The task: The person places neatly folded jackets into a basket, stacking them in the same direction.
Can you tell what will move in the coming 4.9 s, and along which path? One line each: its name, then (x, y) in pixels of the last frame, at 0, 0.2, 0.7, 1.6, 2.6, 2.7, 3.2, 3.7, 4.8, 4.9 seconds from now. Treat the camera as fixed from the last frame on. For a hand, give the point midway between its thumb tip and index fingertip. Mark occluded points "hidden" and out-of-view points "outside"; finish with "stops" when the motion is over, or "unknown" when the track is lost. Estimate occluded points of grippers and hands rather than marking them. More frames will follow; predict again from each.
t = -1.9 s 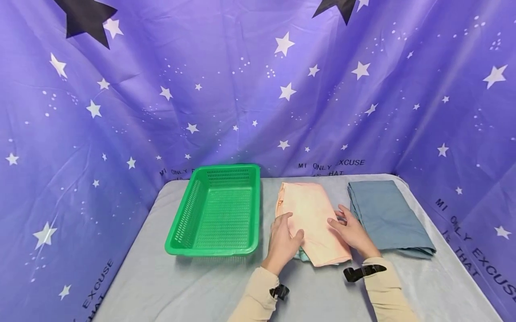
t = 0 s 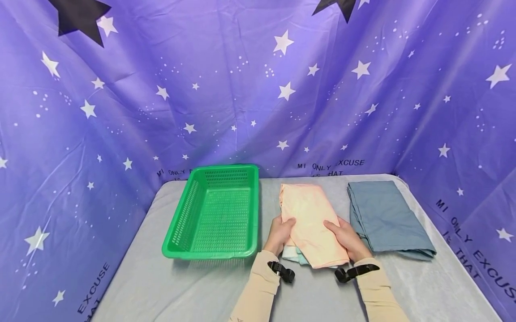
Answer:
folded peach and mint clothes bundle: (311, 224) (311, 224) (311, 225) (305, 220) (287, 206) (285, 206) (272, 203) (259, 202) (234, 201) (232, 201)
left hand: (299, 216) (299, 216) (299, 214) (292, 204) (271, 190) (269, 190) (258, 187) (244, 186) (225, 189) (223, 189)
right hand: (329, 218) (330, 218) (333, 214) (329, 209) (310, 200) (308, 199) (295, 198) (280, 195) (253, 194) (252, 194)

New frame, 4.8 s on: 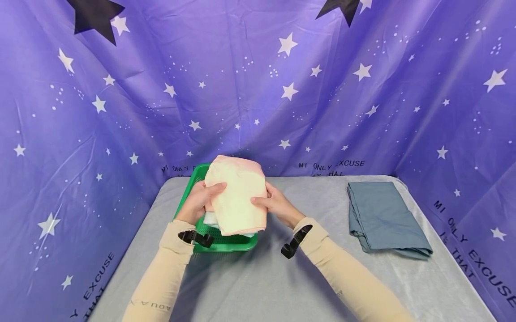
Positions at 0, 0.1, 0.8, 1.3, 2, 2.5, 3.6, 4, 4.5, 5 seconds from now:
folded peach and mint clothes bundle: (236, 196) (234, 196) (230, 197) (230, 198) (229, 202) (229, 205) stops
left hand: (228, 184) (226, 184) (222, 187) (225, 190) (225, 200) (220, 192) (227, 196) (227, 197) (223, 198) (228, 184)
right hand: (255, 190) (254, 190) (248, 190) (249, 190) (249, 197) (246, 203) (238, 219) (233, 236) (234, 233) (265, 216)

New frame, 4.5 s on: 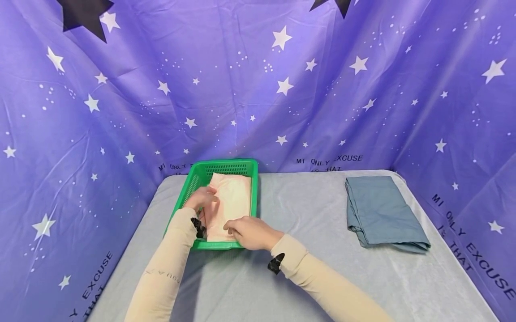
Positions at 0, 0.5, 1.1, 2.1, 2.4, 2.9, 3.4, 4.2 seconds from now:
left hand: (220, 196) (225, 181) (254, 188) (325, 215) (340, 221) (352, 217) (358, 211) (359, 212)
right hand: (231, 231) (261, 214) (324, 203) (405, 214) (414, 219) (423, 223) (422, 221) (415, 218)

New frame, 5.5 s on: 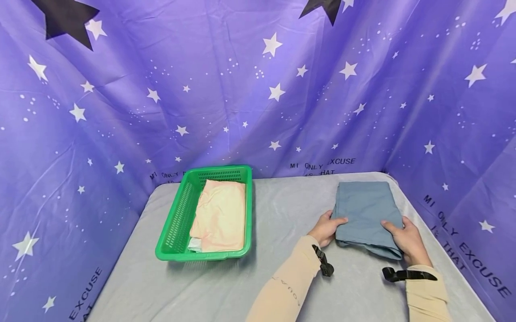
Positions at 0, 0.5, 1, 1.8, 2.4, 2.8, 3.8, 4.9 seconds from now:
folded slate-blue jacket: (368, 217) (367, 217) (363, 213) (352, 211) (343, 208) (337, 208) (319, 207) (294, 203)
left hand: (350, 215) (351, 213) (345, 209) (335, 207) (325, 205) (318, 205) (301, 204) (274, 198)
right hand: (400, 217) (392, 217) (387, 214) (377, 210) (367, 207) (362, 207) (345, 203) (319, 204)

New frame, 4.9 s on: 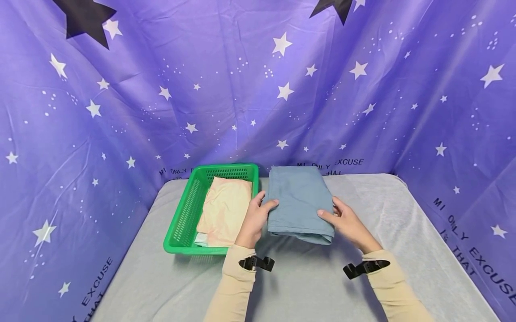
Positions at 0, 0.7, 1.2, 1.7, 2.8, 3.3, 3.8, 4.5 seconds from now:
folded slate-blue jacket: (300, 202) (284, 198) (269, 197) (255, 196) (234, 195) (229, 197) (226, 200) (226, 207)
left hand: (281, 196) (265, 193) (250, 192) (235, 191) (214, 189) (209, 191) (206, 195) (210, 202)
right hand: (325, 204) (309, 202) (294, 200) (278, 198) (259, 197) (256, 200) (253, 204) (249, 216)

